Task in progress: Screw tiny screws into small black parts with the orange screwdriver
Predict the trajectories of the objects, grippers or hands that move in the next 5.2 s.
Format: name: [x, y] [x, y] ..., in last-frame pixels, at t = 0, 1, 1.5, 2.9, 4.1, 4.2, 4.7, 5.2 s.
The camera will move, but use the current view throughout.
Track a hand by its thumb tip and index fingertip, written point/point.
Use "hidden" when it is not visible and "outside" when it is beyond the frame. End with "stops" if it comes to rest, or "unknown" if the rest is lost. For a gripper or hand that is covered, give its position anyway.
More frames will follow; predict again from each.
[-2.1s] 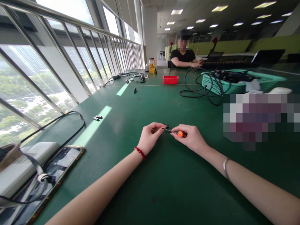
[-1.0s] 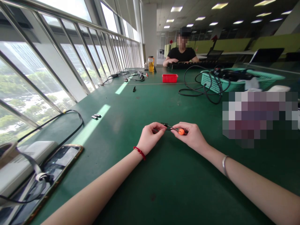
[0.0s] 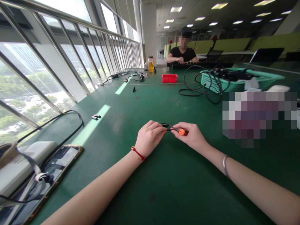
orange and black screwdriver: [178, 130] [184, 117] [186, 116] [183, 119] [184, 117] [184, 116] [173, 94] [174, 103]
small black plastic part: [165, 125] [164, 126] [161, 126] [103, 124] [152, 124] [162, 123] stops
left hand: [166, 131]/[167, 131] [164, 129]/[164, 129] [164, 130]/[164, 130] [104, 124]/[101, 123] [153, 124]/[154, 124] [161, 125]/[162, 124] stops
right hand: [172, 132]/[172, 132] [185, 125]/[189, 118] [186, 120]/[182, 118] [184, 127]/[178, 118] [183, 124]/[184, 120] [184, 122]/[186, 118] [172, 90]/[176, 89] [175, 92]/[177, 93]

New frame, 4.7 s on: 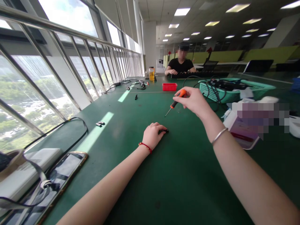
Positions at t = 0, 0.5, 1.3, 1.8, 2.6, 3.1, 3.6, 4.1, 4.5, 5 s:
orange and black screwdriver: [175, 103] [177, 111] [173, 112] [173, 113] [174, 114] stops
right hand: [174, 99]/[178, 99] [177, 101]/[179, 102] [173, 105]/[175, 106] [173, 106]/[175, 106] [172, 103]/[174, 105] [172, 105]/[174, 107] [170, 108]/[172, 106] [169, 105]/[174, 108] [169, 106]/[174, 108] [168, 107]/[172, 111]

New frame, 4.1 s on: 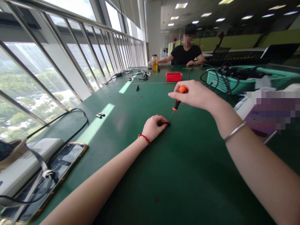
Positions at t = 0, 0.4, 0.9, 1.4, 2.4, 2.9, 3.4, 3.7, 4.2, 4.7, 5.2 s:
orange and black screwdriver: [176, 106] [177, 106] [176, 107] [175, 107] [176, 108] [197, 113] [225, 127] [191, 114] [179, 104] [175, 107] [170, 105]
right hand: [171, 95]/[177, 98] [171, 96]/[177, 99] [170, 97]/[175, 101] [171, 100]/[173, 100] [169, 97]/[176, 102] [193, 110]/[193, 117] [221, 125]/[219, 127] [192, 116]/[195, 113] [175, 98]/[181, 102] [171, 102]/[177, 105] [169, 99]/[170, 98]

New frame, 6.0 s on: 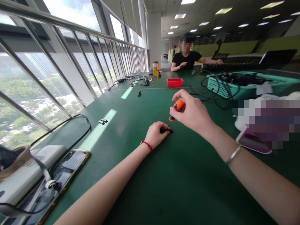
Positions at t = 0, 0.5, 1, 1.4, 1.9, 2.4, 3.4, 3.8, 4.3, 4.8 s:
orange and black screwdriver: [174, 114] [172, 114] [172, 116] [170, 116] [181, 116] [180, 115] [184, 111] [182, 121] [185, 123] [185, 123]
right hand: [172, 109]/[173, 104] [170, 112]/[172, 103] [166, 113]/[170, 110] [163, 114]/[171, 112] [175, 110]/[180, 113] [177, 107]/[181, 110] [174, 107]/[178, 111] [172, 127]/[172, 127] [175, 130]/[175, 131] [175, 130]/[174, 131]

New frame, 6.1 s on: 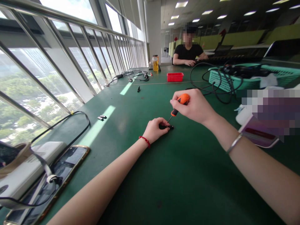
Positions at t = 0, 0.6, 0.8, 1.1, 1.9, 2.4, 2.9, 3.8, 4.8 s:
right hand: [172, 101]/[176, 108] [170, 106]/[175, 112] [170, 105]/[176, 112] [170, 105]/[175, 112] [171, 105]/[176, 112] [171, 110]/[171, 103] [170, 106]/[171, 100] [167, 105]/[170, 102] [167, 103]/[174, 101]

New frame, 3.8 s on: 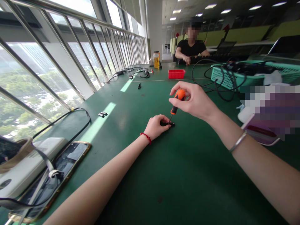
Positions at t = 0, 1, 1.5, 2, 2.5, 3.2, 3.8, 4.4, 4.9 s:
orange and black screwdriver: [175, 108] [177, 108] [178, 109] [178, 108] [175, 109] [173, 108] [183, 107] [174, 119] [175, 116]
right hand: [169, 102]/[172, 99] [169, 99]/[176, 97] [171, 97]/[177, 102] [173, 101]/[174, 97] [168, 105]/[172, 98] [169, 107]/[170, 102] [181, 112]/[179, 112] [175, 126]/[175, 124] [175, 126]/[174, 122]

